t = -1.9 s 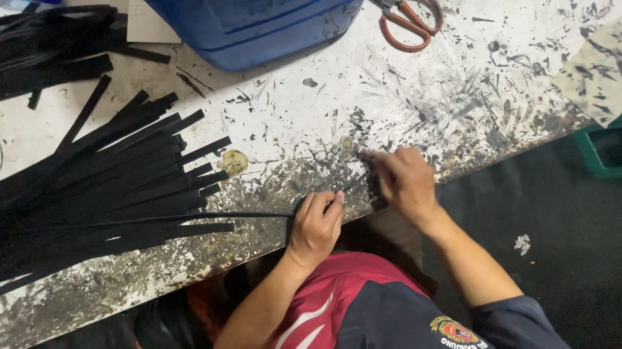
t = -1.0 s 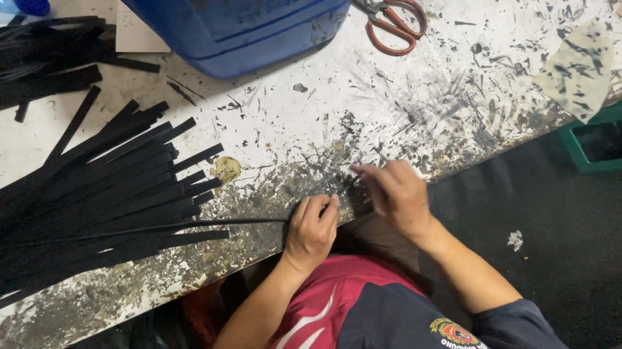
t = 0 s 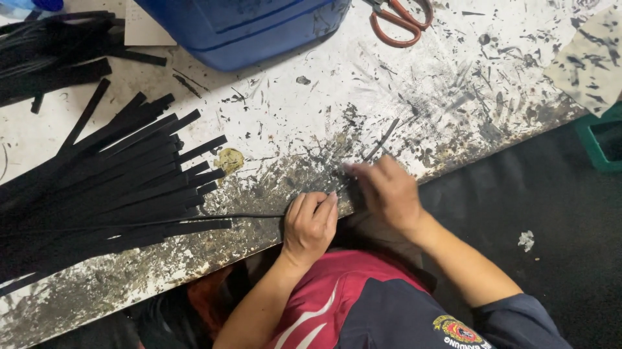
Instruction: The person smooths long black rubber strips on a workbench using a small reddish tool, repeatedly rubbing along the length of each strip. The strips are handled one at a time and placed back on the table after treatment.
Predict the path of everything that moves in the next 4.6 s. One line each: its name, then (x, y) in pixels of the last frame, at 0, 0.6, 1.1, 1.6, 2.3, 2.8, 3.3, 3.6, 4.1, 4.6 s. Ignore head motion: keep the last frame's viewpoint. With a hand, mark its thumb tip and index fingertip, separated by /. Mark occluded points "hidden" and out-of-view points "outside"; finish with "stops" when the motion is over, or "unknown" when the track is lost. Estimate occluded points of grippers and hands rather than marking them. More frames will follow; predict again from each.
long black rubber strip: (235, 215) (232, 216) (235, 216) (235, 216) (239, 218) (251, 216) (252, 220) stops
small reddish tool: (349, 169) (364, 146) (334, 181) (372, 136) (378, 134) (349, 159) (366, 149) (372, 141) (347, 168) (360, 154)
right hand: (360, 172)/(355, 168) (372, 149)/(371, 147) (345, 180)/(342, 182) (381, 141)/(382, 140) (386, 140)/(387, 140) (361, 161)/(358, 159) (375, 155)/(369, 152) (381, 146)/(380, 143) (357, 172)/(355, 169) (369, 159)/(368, 156)

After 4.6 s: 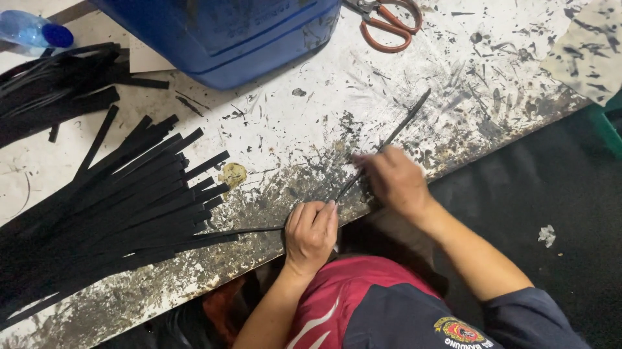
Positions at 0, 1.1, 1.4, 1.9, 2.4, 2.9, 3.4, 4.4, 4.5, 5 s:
long black rubber strip: (259, 230) (260, 231) (260, 232) (260, 230) (261, 229) (263, 230) (265, 229) (333, 204) (339, 198) (339, 196)
small reddish tool: (357, 159) (363, 149) (334, 181) (334, 186) (373, 151) (410, 123) (373, 151) (400, 115) (399, 116) (370, 149)
right hand: (366, 164)/(365, 161) (373, 153)/(375, 155) (346, 185)/(347, 184) (345, 189)/(342, 186) (380, 156)/(383, 155) (416, 129)/(420, 129) (381, 156)/(381, 156) (403, 123)/(403, 122) (405, 121)/(406, 118) (380, 154)/(382, 154)

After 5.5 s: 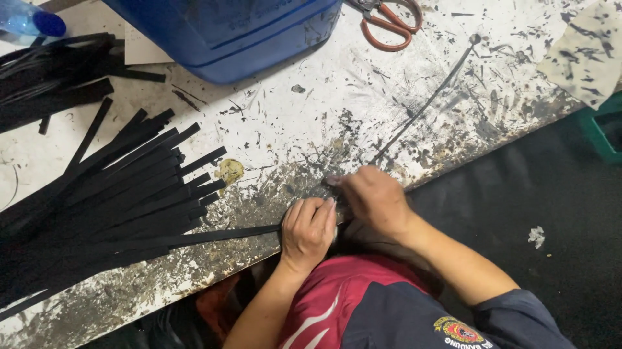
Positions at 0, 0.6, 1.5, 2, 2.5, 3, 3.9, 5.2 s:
long black rubber strip: (338, 198) (345, 192) (345, 194) (347, 191) (353, 186) (357, 186) (350, 192) (357, 187)
small reddish tool: (332, 180) (366, 152) (338, 174) (339, 177) (391, 134) (390, 136) (342, 173) (442, 120)
left hand: (331, 202)/(331, 202) (333, 203)/(333, 204) (344, 199)/(340, 195) stops
right hand: (343, 182)/(347, 184) (373, 161)/(375, 160) (349, 183)/(353, 182) (347, 184)/(351, 184) (396, 139)/(401, 141) (393, 141)/(398, 145) (350, 174)/(360, 184) (450, 127)/(447, 125)

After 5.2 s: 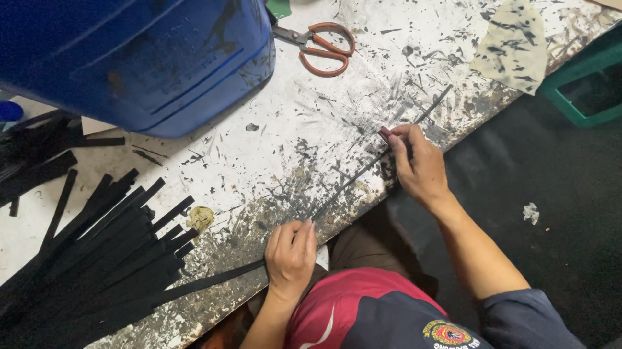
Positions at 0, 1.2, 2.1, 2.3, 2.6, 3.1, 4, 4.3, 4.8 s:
long black rubber strip: (320, 211) (311, 214) (311, 219) (316, 211) (318, 210) (319, 209) (323, 200) (324, 198) (320, 209)
small reddish tool: (386, 133) (325, 179) (301, 208) (330, 165) (338, 161) (331, 166) (334, 160) (346, 149) (322, 184)
right hand: (394, 139)/(393, 136) (337, 192)/(326, 176) (313, 216)/(302, 208) (339, 173)/(330, 164) (346, 171)/(340, 163) (340, 175)/(336, 167) (344, 168)/(336, 162) (353, 155)/(350, 149) (327, 188)/(320, 184)

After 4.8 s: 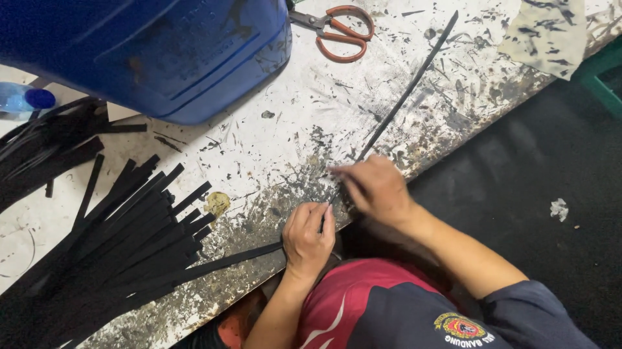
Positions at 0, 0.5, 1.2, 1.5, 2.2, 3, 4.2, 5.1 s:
long black rubber strip: (334, 197) (333, 198) (332, 197) (341, 187) (340, 178) (336, 191) (347, 183) (341, 190)
small reddish tool: (337, 172) (327, 180) (329, 171) (362, 129) (308, 196) (339, 167) (350, 157) (339, 167)
left hand: (329, 208)/(328, 206) (328, 209)/(327, 207) (325, 208)/(323, 207) (316, 217)/(314, 216) (315, 211)/(316, 212) (316, 213)/(318, 212) (326, 205)/(326, 205) (329, 208)/(329, 206)
right hand: (342, 176)/(335, 172) (335, 186)/(331, 183) (337, 177)/(335, 173) (370, 137)/(371, 133) (317, 200)/(316, 199) (346, 173)/(349, 171) (359, 164)/(361, 161) (345, 171)/(346, 171)

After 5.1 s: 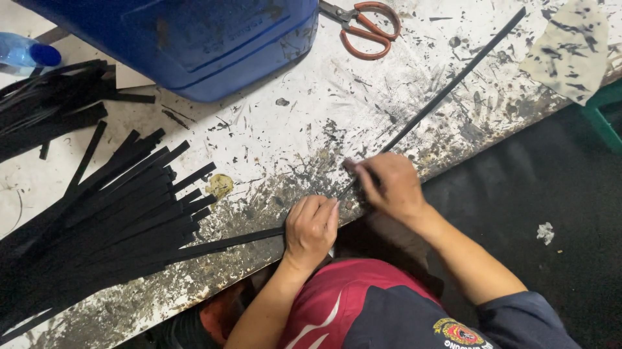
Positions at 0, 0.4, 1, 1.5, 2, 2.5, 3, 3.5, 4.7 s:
long black rubber strip: (350, 187) (347, 195) (367, 175) (360, 183) (358, 185) (371, 170) (358, 181) (370, 170) (384, 163)
small reddish tool: (351, 164) (339, 178) (384, 137) (363, 161) (368, 160) (409, 107) (366, 154) (326, 188) (344, 180)
right hand: (357, 169)/(358, 169) (346, 184)/(345, 183) (389, 146)/(392, 143) (369, 168)/(368, 166) (372, 167)/(371, 162) (418, 115)/(420, 114) (373, 164)/(375, 161) (334, 195)/(336, 195) (352, 186)/(356, 184)

